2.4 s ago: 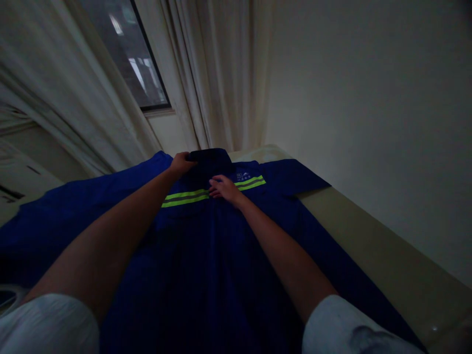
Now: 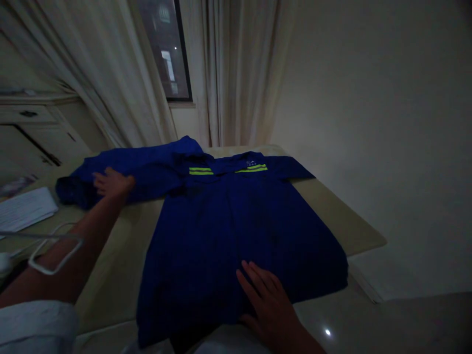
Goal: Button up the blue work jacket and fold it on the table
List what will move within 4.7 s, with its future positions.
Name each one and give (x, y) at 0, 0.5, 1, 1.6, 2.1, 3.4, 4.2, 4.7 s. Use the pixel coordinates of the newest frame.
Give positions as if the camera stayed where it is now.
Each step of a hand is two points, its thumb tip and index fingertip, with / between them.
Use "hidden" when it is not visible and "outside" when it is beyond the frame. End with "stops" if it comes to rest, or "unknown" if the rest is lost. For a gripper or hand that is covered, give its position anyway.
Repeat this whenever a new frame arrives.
right hand: (242, 308)/(236, 272) (248, 301)/(242, 269) (249, 260)/(253, 219) (259, 168)/(265, 165) (268, 171)/(275, 164) (306, 153)/(311, 147) (255, 172)/(259, 167) (277, 172)/(278, 167)

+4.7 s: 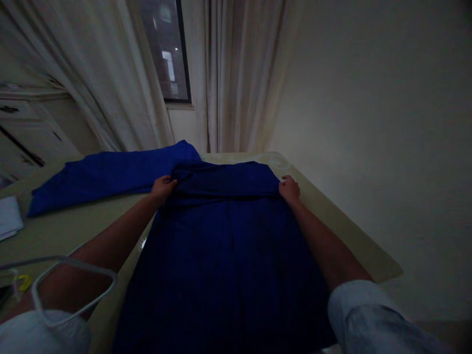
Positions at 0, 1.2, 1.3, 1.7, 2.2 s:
dark navy work jacket with yellow stripes: (229, 231) (227, 239) (227, 244) (229, 262) (228, 205)
left hand: (179, 181)/(176, 180) outside/(145, 337) outside/(135, 349) outside (140, 179)/(130, 168)
right hand: (280, 184)/(281, 179) (339, 274)/(347, 260) (341, 286)/(353, 267) (372, 325)/(361, 276) (325, 143)/(318, 142)

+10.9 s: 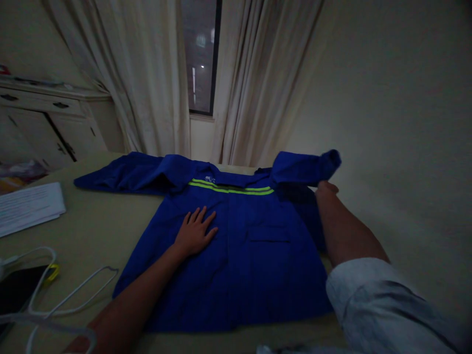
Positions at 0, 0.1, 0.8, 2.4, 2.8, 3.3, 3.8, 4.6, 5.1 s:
left hand: (216, 228)/(214, 213) (216, 228)/(215, 213) (218, 238)/(217, 220) unknown

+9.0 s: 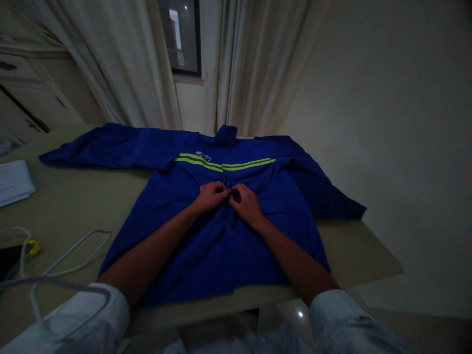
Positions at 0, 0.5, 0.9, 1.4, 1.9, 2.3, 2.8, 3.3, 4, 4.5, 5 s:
left hand: (229, 190)/(227, 196) (229, 190)/(225, 196) (224, 192)/(224, 193) (225, 198)/(230, 197) (226, 216)/(228, 211) (226, 215)/(225, 214) (227, 216)/(226, 218) (227, 216)/(226, 217) (228, 221)/(226, 220) (224, 219)/(227, 216) (223, 217)/(232, 212)
right hand: (231, 196)/(230, 193) (233, 195)/(231, 192) (228, 211)/(220, 207) (235, 208)/(238, 204) (236, 214)/(232, 210) (235, 214)/(234, 212) (237, 212)/(234, 211) (237, 212)/(234, 213) (234, 219)/(231, 218) (235, 215)/(232, 213) (243, 204)/(244, 203)

